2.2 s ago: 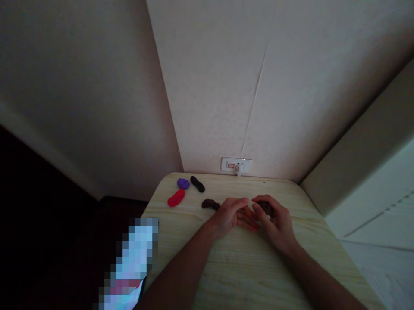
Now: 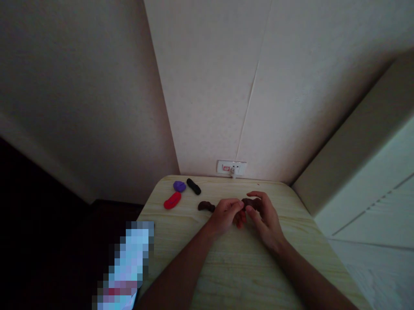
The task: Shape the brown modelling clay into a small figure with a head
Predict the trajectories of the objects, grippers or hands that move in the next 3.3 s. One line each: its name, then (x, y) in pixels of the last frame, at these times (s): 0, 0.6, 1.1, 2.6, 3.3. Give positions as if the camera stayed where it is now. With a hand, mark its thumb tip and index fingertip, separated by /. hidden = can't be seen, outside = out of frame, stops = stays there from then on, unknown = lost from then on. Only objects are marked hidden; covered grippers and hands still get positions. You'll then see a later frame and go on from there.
large lump of brown clay: (252, 204) (248, 206) (247, 204) (247, 199) (239, 208)
left hand: (246, 202)/(245, 215) (247, 203)/(244, 215) (250, 205)/(245, 199) (247, 202)/(246, 199) (240, 194)/(249, 193)
right hand: (248, 206)/(248, 197) (250, 205)/(246, 199) (249, 203)/(245, 206) (251, 205)/(246, 191) (238, 213)/(241, 205)

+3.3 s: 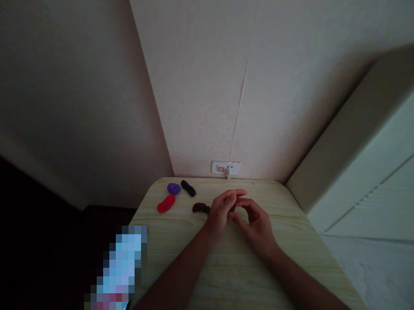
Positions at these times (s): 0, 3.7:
large lump of brown clay: (233, 208) (268, 181)
right hand: (232, 213)/(235, 205) (279, 142)/(251, 128)

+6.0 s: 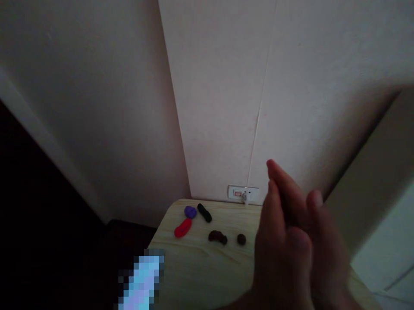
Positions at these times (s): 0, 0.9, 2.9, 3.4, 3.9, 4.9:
large lump of brown clay: hidden (254, 229) hidden (251, 225) (250, 223) (289, 217)
right hand: (304, 192)/(268, 169) (267, 221)/(250, 183) unknown

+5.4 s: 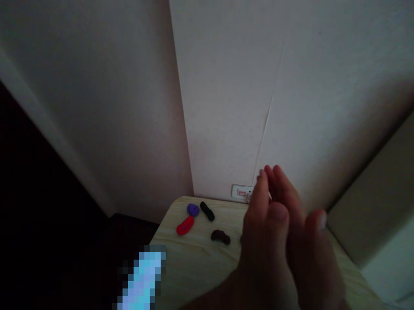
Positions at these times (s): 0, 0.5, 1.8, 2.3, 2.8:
left hand: (273, 197)/(264, 175) (301, 207)/(287, 182) unknown

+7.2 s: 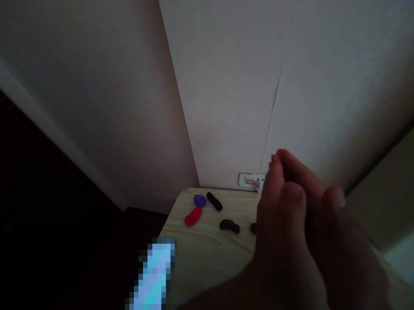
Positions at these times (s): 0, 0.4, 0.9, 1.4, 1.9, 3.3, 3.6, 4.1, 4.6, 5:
large lump of brown clay: hidden (285, 212) (321, 205) (299, 188) (297, 192) (308, 194) (301, 185) (306, 183) (302, 179) (299, 179)
left hand: (280, 182)/(276, 163) (262, 174)/(275, 161) (350, 216)/(326, 177) (314, 171)/(317, 190) (306, 169)/(315, 196) (315, 180)/(338, 200) (323, 181)/(333, 196) (317, 171)/(336, 182) (315, 184)/(318, 169) (305, 187)/(310, 165)
right hand: (327, 189)/(285, 161) (318, 188)/(276, 157) (365, 146)/(314, 141) (283, 222)/(283, 153) (278, 211)/(279, 162) (287, 209)/(288, 172) (287, 206)/(290, 163) (293, 205)/(298, 158) (312, 183)/(322, 166) (312, 184)/(322, 173)

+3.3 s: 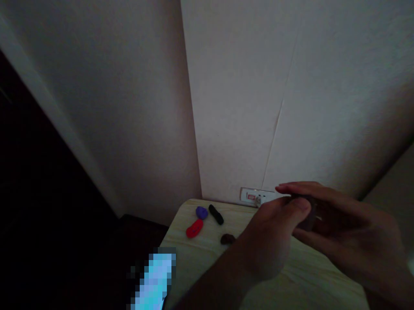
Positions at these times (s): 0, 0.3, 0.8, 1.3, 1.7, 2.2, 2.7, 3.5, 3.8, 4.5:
large lump of brown clay: (304, 212) (298, 203) (301, 202) (298, 198) (296, 198) (295, 197) (307, 204) (308, 206) stops
left hand: (310, 199)/(329, 219) (316, 202)/(324, 215) (310, 192)/(327, 202) (310, 204)/(312, 190) (301, 205)/(305, 186) (306, 204)/(307, 185) (306, 212)/(318, 184) (305, 212)/(315, 184) (304, 212)/(315, 184) (317, 209)/(320, 187)
right hand: (286, 224)/(286, 191) (285, 221)/(288, 183) (291, 221)/(295, 179) (307, 202)/(314, 189) (307, 203)/(314, 195) (309, 204)/(313, 198) (323, 201)/(322, 198) (326, 198)/(323, 198) (318, 205)/(324, 208) (331, 198)/(324, 199)

